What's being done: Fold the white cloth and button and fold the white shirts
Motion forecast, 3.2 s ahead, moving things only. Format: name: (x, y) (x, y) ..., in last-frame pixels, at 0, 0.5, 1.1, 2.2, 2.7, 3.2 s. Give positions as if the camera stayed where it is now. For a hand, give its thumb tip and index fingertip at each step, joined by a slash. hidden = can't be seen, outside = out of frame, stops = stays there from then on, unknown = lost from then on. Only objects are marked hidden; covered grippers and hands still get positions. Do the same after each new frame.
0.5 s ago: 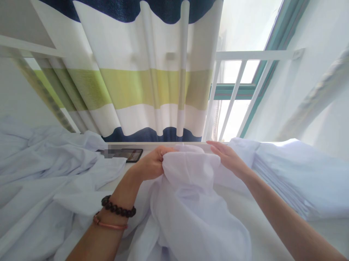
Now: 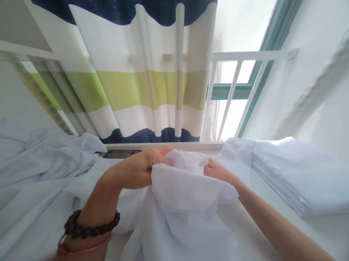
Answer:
white button-up shirt: (183, 207) (186, 203) (180, 185) (179, 190) (181, 195) (183, 188)
left hand: (171, 175)/(167, 191) (177, 162)/(166, 175) (139, 149)/(143, 152) (152, 170)/(158, 171) (194, 198)/(200, 193) (154, 156)/(159, 154)
right hand: (197, 168)/(191, 169) (205, 150)/(201, 152) (229, 132)/(233, 135) (236, 130)/(235, 134) (219, 171)/(213, 160) (240, 152)/(234, 139)

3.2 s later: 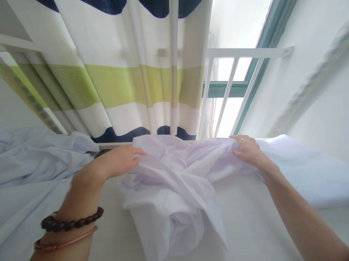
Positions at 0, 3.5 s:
white button-up shirt: (177, 188) (185, 208)
left hand: (147, 156)/(152, 153) (164, 175)/(168, 165)
right hand: (235, 150)/(229, 137) (224, 173)/(218, 164)

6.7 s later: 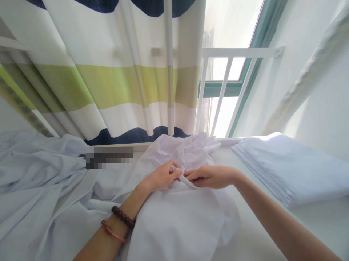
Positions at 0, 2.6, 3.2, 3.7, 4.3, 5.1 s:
left hand: (183, 171)/(180, 171) (184, 180)/(181, 181) (176, 164)/(173, 175) (169, 164)/(160, 171) (172, 163)/(161, 183) (169, 166)/(164, 162)

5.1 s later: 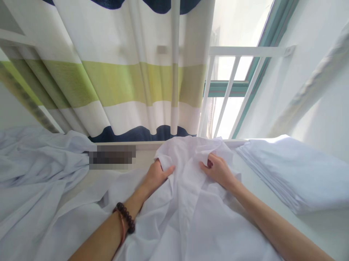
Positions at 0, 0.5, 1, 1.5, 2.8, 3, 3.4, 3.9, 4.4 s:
left hand: (173, 165)/(168, 161) (172, 171)/(165, 156) (169, 166)/(172, 167) (172, 165)/(172, 160) (178, 174)/(179, 164) (178, 177)/(175, 161) (172, 175)/(176, 170) (176, 178)/(174, 170) (174, 161)/(173, 173)
right hand: (202, 163)/(208, 167) (198, 178)/(189, 158) (190, 176)/(194, 178) (196, 182)/(195, 180) (191, 171)/(198, 179) (188, 174)/(200, 178) (188, 181)/(190, 174) (196, 166)/(191, 168) (190, 166)/(188, 167)

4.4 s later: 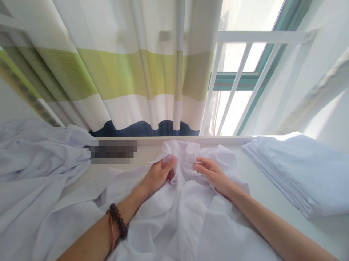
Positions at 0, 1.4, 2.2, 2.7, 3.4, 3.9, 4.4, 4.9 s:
left hand: (176, 158)/(174, 170) (181, 165)/(179, 173) (177, 161)/(177, 163) (182, 173)/(179, 180) (183, 175)/(182, 174) (183, 177)/(182, 174) (183, 177)/(179, 168) (182, 175)/(185, 166)
right hand: (193, 164)/(190, 165) (191, 170)/(184, 172) (189, 170)/(188, 173) (188, 180)/(187, 178) (189, 180)/(184, 177) (188, 178)/(184, 178) (187, 176)/(185, 179) (187, 174)/(184, 176)

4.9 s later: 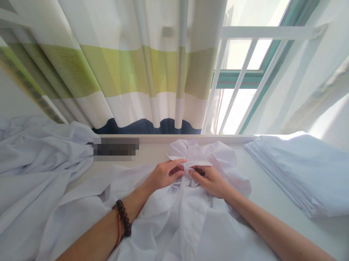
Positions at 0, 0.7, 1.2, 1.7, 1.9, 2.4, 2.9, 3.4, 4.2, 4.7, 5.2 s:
left hand: (184, 172)/(187, 164) (188, 177)/(185, 174) (187, 174)/(184, 173) (188, 176)/(186, 173) (188, 176)/(186, 175) (188, 175)/(186, 172) (187, 175)/(188, 170) (183, 170)/(185, 171) (183, 170)/(184, 171) (185, 173)/(185, 174) (185, 176)/(183, 176)
right hand: (189, 172)/(186, 174) (189, 173)/(188, 177) (190, 175)/(191, 179) (190, 177)/(191, 181) (191, 176)/(195, 180) (192, 175)/(188, 178) (191, 172)/(188, 177) (188, 175)/(189, 178) (186, 177)/(188, 177) (188, 178)/(190, 179) (189, 179)/(189, 180)

